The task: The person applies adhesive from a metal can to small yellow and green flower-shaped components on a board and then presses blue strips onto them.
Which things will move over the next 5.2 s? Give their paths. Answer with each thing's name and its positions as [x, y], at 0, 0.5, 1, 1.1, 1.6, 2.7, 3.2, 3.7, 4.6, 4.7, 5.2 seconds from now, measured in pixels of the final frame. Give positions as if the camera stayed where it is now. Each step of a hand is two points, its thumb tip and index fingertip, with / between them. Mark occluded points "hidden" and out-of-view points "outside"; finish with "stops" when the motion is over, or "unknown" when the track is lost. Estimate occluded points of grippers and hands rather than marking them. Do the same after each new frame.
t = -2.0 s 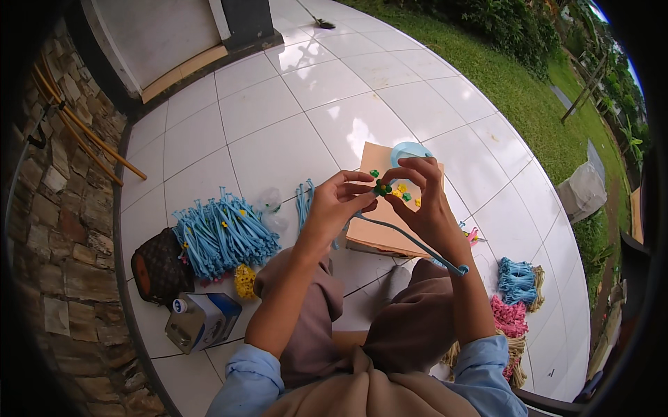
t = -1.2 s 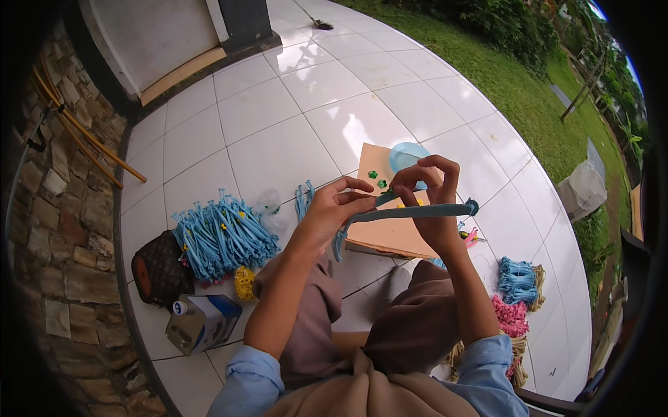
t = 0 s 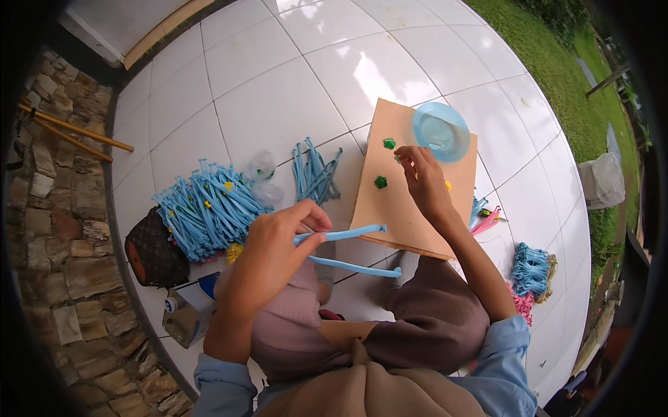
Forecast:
light blue sandal strap: [311, 245] [353, 238] [385, 199] [387, 197] [406, 182] [373, 215] [356, 157] [372, 159] [377, 168] stops
left hand: [324, 236]/[320, 225] [363, 248]/[364, 233] [381, 235]/[381, 207] [381, 230]/[383, 205] [405, 200]/[402, 184] [388, 225]/[391, 230] [366, 144]/[359, 150] [380, 147]/[372, 152] [385, 155]/[379, 159] stops
right hand: [405, 163]/[402, 153] [401, 252]/[403, 222] [464, 215]/[467, 197] [466, 211]/[469, 196] [441, 232]/[434, 217] [470, 191]/[466, 181] [435, 168]/[443, 152] [433, 168]/[443, 153] [404, 175]/[401, 151] [406, 174]/[403, 151] [409, 173]/[399, 150]

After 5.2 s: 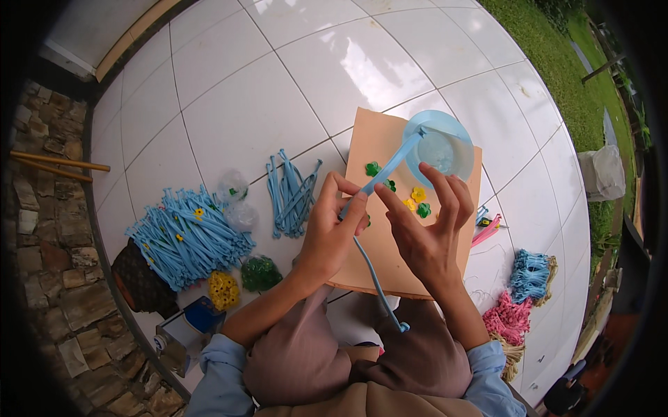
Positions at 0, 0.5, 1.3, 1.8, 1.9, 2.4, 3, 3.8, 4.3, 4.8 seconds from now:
light blue sandal strap: [355, 203] [263, 196] [243, 139] [251, 174] stops
pair of light blue sandal straps: [289, 198] [289, 198] [289, 198] [289, 198] [289, 198] [278, 189] [176, 219] [275, 313] [328, 350] [291, 326]
left hand: [363, 194]/[355, 197] [271, 218]/[261, 195] [246, 164]/[239, 161] [286, 203]/[284, 193] [290, 201]/[288, 188] [274, 190]/[265, 173] [160, 214]/[160, 193] [240, 314]/[291, 275] [332, 349]/[357, 334] [282, 319]/[315, 321]
right hand: [398, 212]/[385, 191] [444, 177]/[449, 148] [296, 186]/[300, 178] [305, 197]/[309, 186] [301, 192]/[307, 178] [291, 196]/[307, 178] [223, 234]/[193, 155] [486, 288]/[534, 213] [496, 340]/[562, 218] [479, 293]/[550, 182]

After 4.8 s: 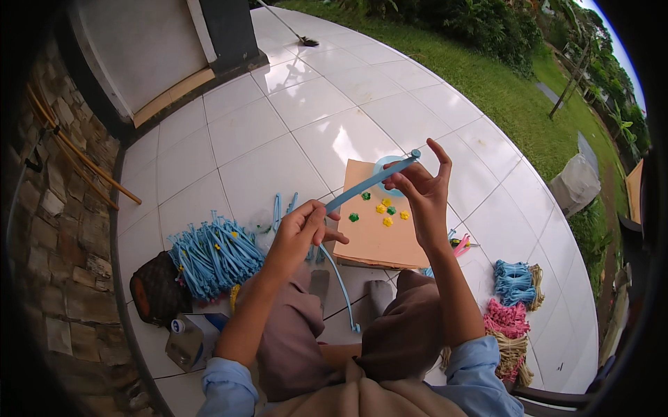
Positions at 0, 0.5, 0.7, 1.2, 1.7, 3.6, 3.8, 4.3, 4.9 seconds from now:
pair of light blue sandal straps: [325, 212] [304, 208] [303, 206] [312, 210] [318, 211] [341, 199] [349, 201] [353, 199] [346, 207]
green plastic flower: [353, 217] [353, 217] [357, 217] [335, 217] [341, 216] [347, 188] [351, 195] stops
left hand: [321, 204]/[335, 218] [307, 194]/[311, 206] [308, 193]/[308, 205] [338, 205]/[321, 207] [338, 203]/[331, 205] [342, 201]/[348, 213] [349, 204]/[353, 217] [351, 197]/[348, 220] [344, 203]/[362, 212]
right hand: [394, 173]/[424, 144] [361, 223]/[357, 196] [362, 220]/[357, 193] [346, 222]/[345, 180] [353, 215]/[360, 182] [357, 184]/[390, 155] [355, 186]/[389, 153] [355, 186]/[381, 157] [366, 176]/[392, 147]

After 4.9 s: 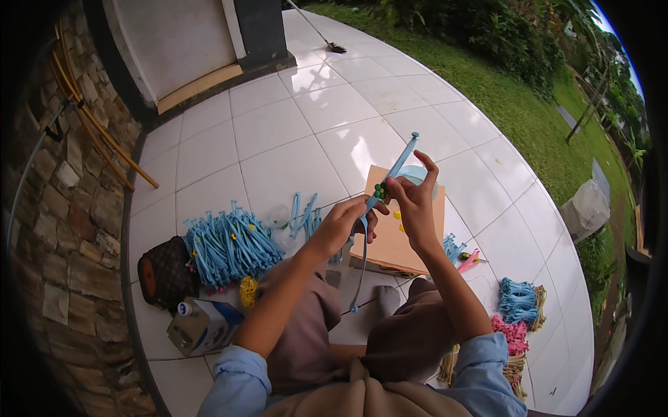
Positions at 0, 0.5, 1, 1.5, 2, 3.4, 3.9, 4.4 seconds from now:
pair of light blue sandal straps: [367, 206] [330, 187] [358, 220] [354, 214] [365, 210] [341, 204] [346, 207] [364, 217]
green plastic flower: [380, 191] [317, 145] [352, 236] hidden hidden hidden hidden [367, 273]
left hand: [368, 202]/[383, 211] [325, 165]/[336, 147] [337, 216]/[354, 186] [344, 248]/[359, 197] [347, 259]/[367, 199] [340, 183]/[357, 189] [361, 202]/[354, 201] [374, 214]/[379, 217]
right hand: [390, 178]/[415, 154] [345, 235]/[351, 198] [370, 204]/[372, 172] [385, 213]/[381, 175] [395, 210]/[386, 179] [403, 187]/[408, 159] [404, 188]/[412, 157] [423, 205]/[429, 192]

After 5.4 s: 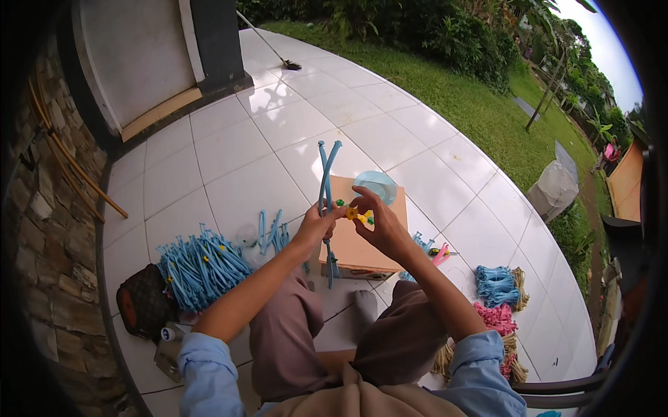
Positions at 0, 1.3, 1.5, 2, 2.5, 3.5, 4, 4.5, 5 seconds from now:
pair of light blue sandal straps: [326, 208] [327, 211] [335, 215] [341, 217] [341, 219] [340, 221] [334, 221] [333, 216] [331, 212]
green plastic flower: [332, 257] [318, 254] hidden hidden hidden hidden hidden hidden [345, 254]
yellow plastic flower: [352, 213] [364, 198] [365, 198] [363, 201] [359, 205] [359, 203] [356, 200] [357, 195] [347, 191]
left hand: [346, 207]/[337, 211] [335, 208]/[330, 198] [343, 215]/[332, 215] [351, 215]/[333, 215] [351, 216]/[334, 217] [350, 216]/[333, 216] [349, 213]/[333, 212] [346, 209]/[331, 213] [344, 199]/[329, 206]
right hand: [357, 223]/[356, 187] [370, 199]/[388, 163] [370, 199]/[387, 171] [368, 201]/[391, 183] [366, 203]/[388, 185] [364, 202]/[388, 184] [361, 196]/[386, 179] [350, 194]/[384, 162] [350, 182]/[393, 141]

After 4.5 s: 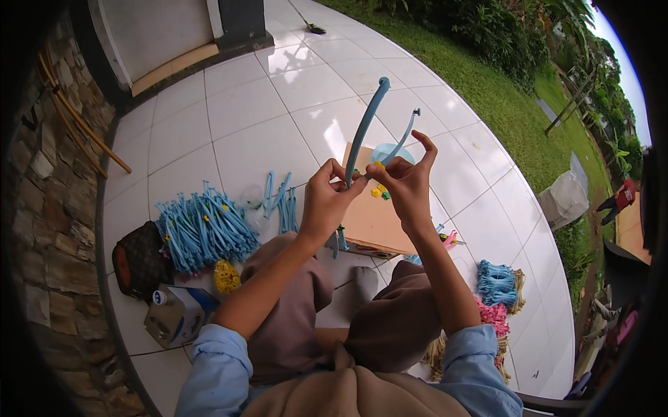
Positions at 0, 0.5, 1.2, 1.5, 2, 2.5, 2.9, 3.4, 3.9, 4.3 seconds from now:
pair of light blue sandal straps: [349, 186] [347, 181] [340, 178] [349, 180] [278, 172] [263, 197] [274, 220] [195, 212] [198, 218] [198, 218]
green plastic flower: hidden [356, 229] hidden hidden hidden hidden hidden [194, 214] stops
yellow plastic flower: [378, 167] [368, 160] [361, 156] [373, 151] [283, 162] [264, 192] [275, 214] [197, 209] stops
left hand: [363, 180]/[347, 182] [363, 169]/[346, 174] [355, 170]/[341, 174] [358, 178]/[343, 165] [272, 126]/[265, 110] [259, 172]/[251, 173] [277, 219]/[271, 217] [203, 218]/[186, 208] [282, 210]/[282, 200] [290, 217]/[288, 208]
right hand: [370, 165]/[410, 136] [373, 152]/[424, 114] [363, 157]/[400, 126] [377, 149]/[408, 128] [365, 187]/[373, 181] [266, 209]/[281, 188] [282, 231]/[291, 213] [215, 229]/[207, 209] [304, 206]/[304, 200] [296, 220]/[304, 208]

